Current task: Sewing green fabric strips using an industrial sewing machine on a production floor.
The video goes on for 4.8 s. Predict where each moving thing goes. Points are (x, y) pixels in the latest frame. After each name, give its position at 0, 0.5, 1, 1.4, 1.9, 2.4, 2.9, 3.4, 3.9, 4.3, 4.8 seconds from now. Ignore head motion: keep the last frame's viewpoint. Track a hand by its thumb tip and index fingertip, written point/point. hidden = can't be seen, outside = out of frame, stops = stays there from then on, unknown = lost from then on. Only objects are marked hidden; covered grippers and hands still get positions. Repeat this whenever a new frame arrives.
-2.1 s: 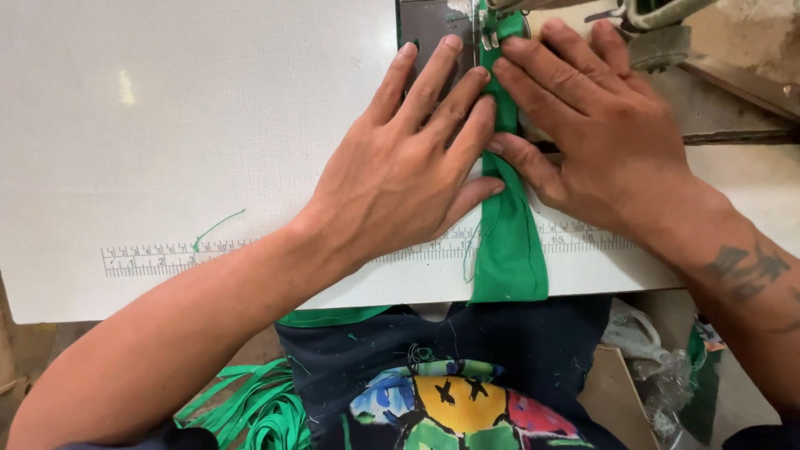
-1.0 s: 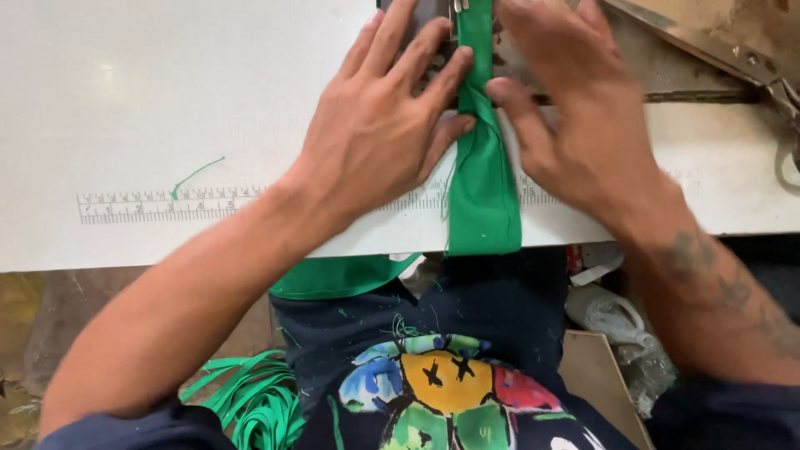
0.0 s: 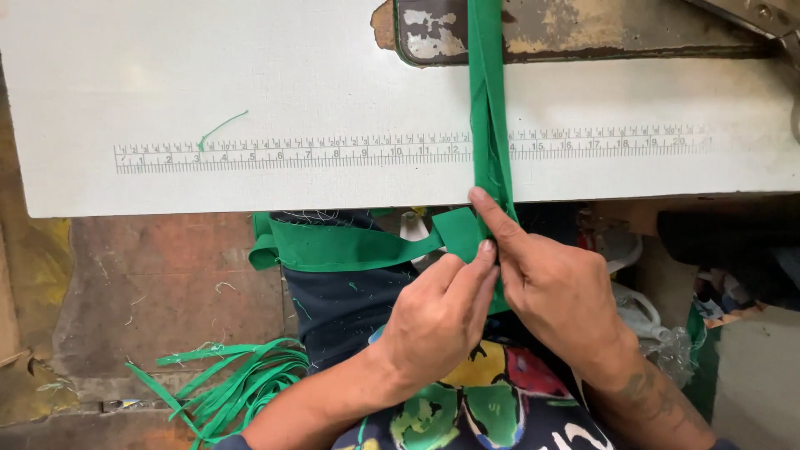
long green fabric strip: (492, 175) (483, 189) (486, 168) (486, 151) (489, 95) (480, 110) (483, 185) (496, 183) (495, 184) (492, 192) (491, 176)
left hand: (491, 270)/(490, 242) (469, 203)/(483, 150) (469, 200)/(481, 150) (464, 206)/(484, 159) (461, 148)/(483, 102) (457, 84)/(472, 43) (458, 249)/(445, 224) (484, 268)/(482, 261) (475, 215)/(473, 188) (469, 199)/(489, 146) (469, 201)/(489, 143)
right hand: (504, 248)/(476, 199) (478, 315)/(478, 260) (485, 158)/(475, 88) (483, 176)/(473, 101) (490, 124)/(474, 44) (493, 68)/outside (496, 203)/(533, 154) (506, 234)/(476, 197) (495, 242)/(473, 196) (553, 202)/(556, 148) (483, 169)/(479, 95)

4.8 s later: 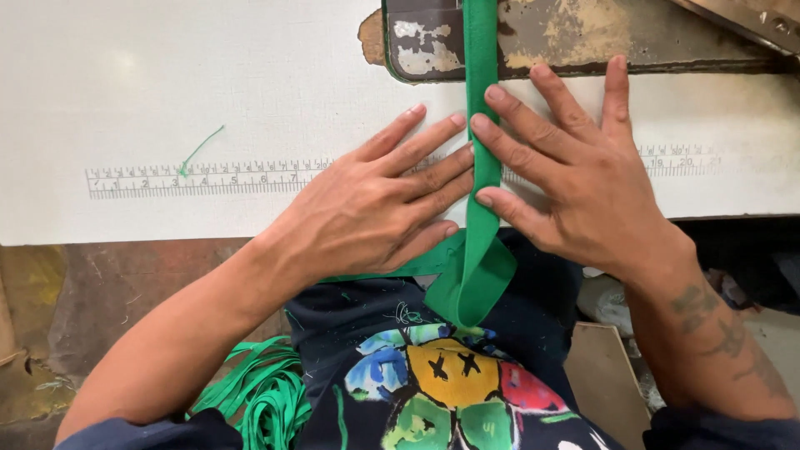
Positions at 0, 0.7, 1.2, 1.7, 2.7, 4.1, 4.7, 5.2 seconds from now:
long green fabric strip: (484, 206) (482, 118) (475, 135) (481, 208) (488, 206) (485, 154) (482, 130) (447, 266)
left hand: (461, 233)/(482, 172) (449, 171)/(476, 114) (448, 105)/(469, 51) (413, 286)/(413, 252) (460, 232)/(461, 197) (457, 212)/(478, 158) (454, 117)/(476, 66) (358, 336)/(335, 285)
right hand: (476, 196)/(471, 122) (480, 139)/(468, 60) (486, 81)/(467, 7) (486, 249)/(525, 198) (490, 270)/(468, 226) (480, 181)/(471, 107) (493, 88)/(476, 19) (436, 209)/(483, 171)

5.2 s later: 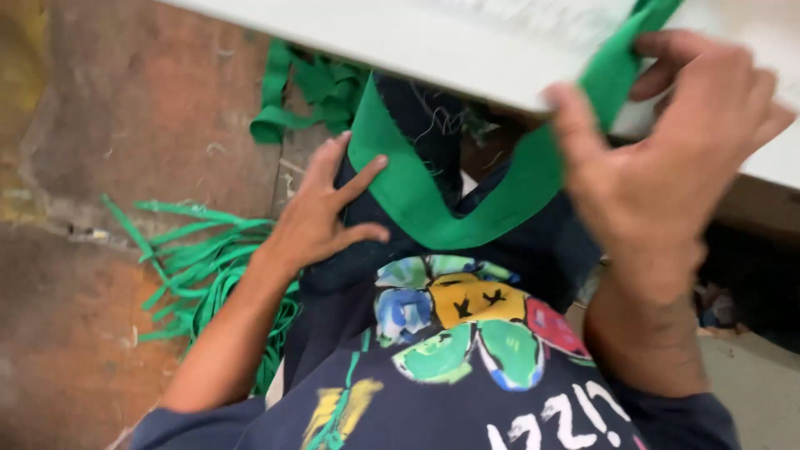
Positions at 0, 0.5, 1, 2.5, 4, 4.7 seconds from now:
long green fabric strip: (531, 175) (634, 189) (617, 142) (640, 88) (651, 84) (633, 104)
left hand: (387, 226)/(381, 162) (527, 252)/(568, 251) (577, 192)/(583, 157) (589, 148)/(644, 63) (647, 31)/(638, 6) (571, 197)/(591, 157)
right hand: (560, 96)/(653, 58) (688, 143)/(739, 102) (595, 181)/(648, 128) (597, 113)/outside (614, 118)/(746, 18) (590, 177)/(603, 113)

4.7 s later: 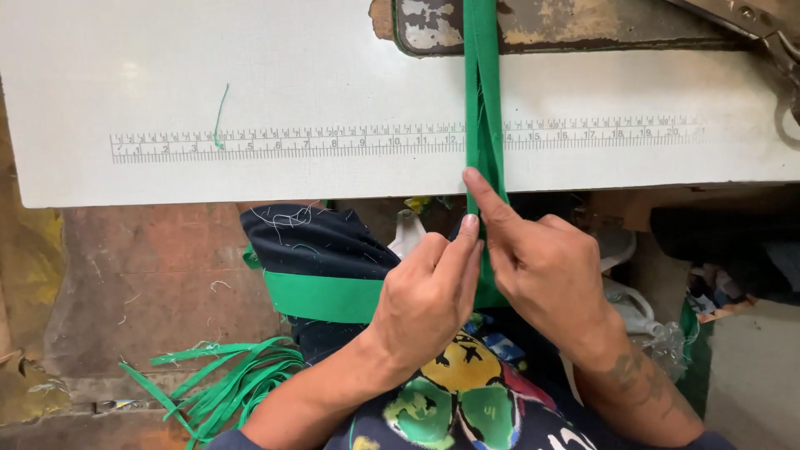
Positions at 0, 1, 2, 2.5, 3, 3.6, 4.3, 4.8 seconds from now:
long green fabric strip: (488, 169) (487, 189) (486, 129) (489, 137) (498, 176) (493, 155) (485, 183) (487, 175)
left hand: (477, 245)/(471, 214) (468, 191)/(484, 131) (460, 141)/(478, 91) (457, 81)/(475, 31) (468, 230)/(458, 204) (482, 242)/(482, 210) (463, 186)/(484, 131) (465, 192)/(484, 137)
right hand: (491, 224)/(472, 180) (474, 166)/(476, 85) (466, 122)/(468, 29) (469, 58)/outside (492, 198)/(540, 131) (497, 215)/(476, 167) (527, 164)/(539, 111) (478, 164)/(475, 84)

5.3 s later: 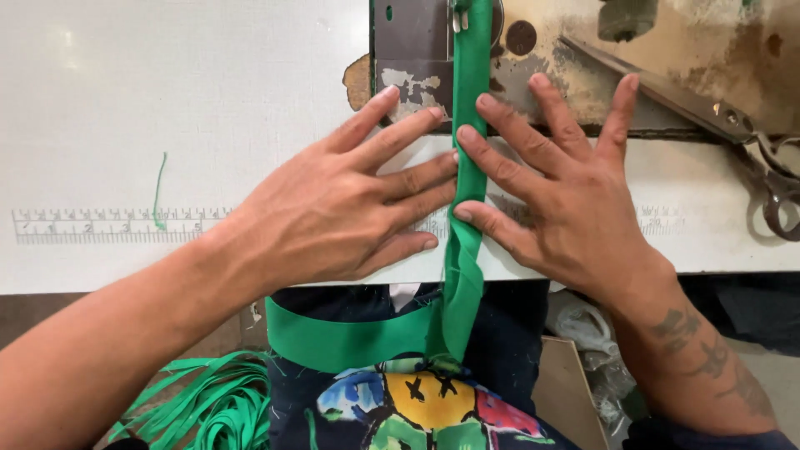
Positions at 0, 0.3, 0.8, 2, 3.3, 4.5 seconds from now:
long green fabric strip: (465, 231) (466, 212) (442, 260) (465, 304) (457, 271) (467, 224)
left hand: (439, 249)/(459, 187) (440, 199)/(461, 132) (432, 170)/(451, 115) (459, 357)/(455, 332) (437, 267)/(459, 214) (426, 206)/(452, 149)
right hand: (455, 209)/(458, 132) (466, 162)/(460, 84) (471, 125)/(465, 54) (471, 315)/(478, 275) (478, 217)/(476, 148) (474, 179)/(458, 102)

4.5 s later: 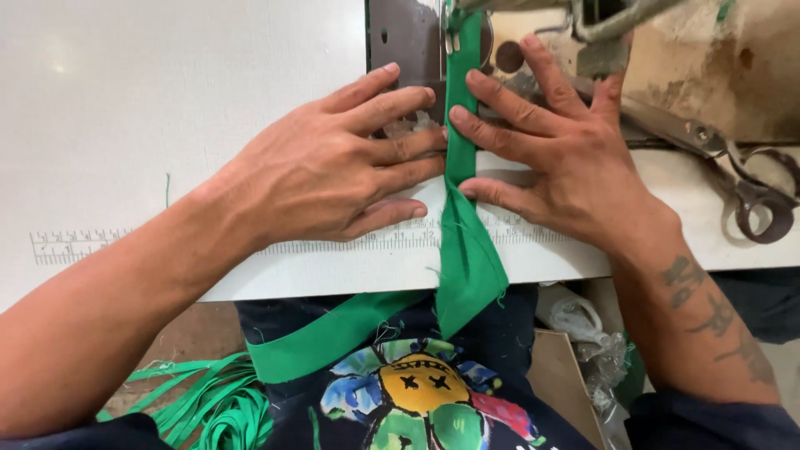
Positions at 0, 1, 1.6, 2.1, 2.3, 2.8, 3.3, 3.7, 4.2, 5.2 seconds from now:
long green fabric strip: (462, 231) (458, 283) (469, 262) (464, 296) (465, 296) (465, 278) (464, 224) (458, 259) (461, 294) (473, 304)
left hand: (425, 216)/(448, 162) (449, 349)/(438, 325) (441, 270)/(462, 221) (437, 274)/(459, 225) (437, 278)/(459, 230) (436, 273)/(458, 234) (430, 189)/(449, 149) (432, 210)/(450, 169) (404, 314)/(395, 287) (450, 285)/(453, 281)
right hand: (468, 188)/(453, 117) (460, 291)/(460, 251) (449, 332)/(436, 277) (451, 257)/(455, 188) (451, 262)/(453, 187) (458, 260)/(452, 193) (463, 184)/(449, 110) (477, 198)/(501, 174) (475, 243)/(485, 254) (485, 267)/(505, 274)

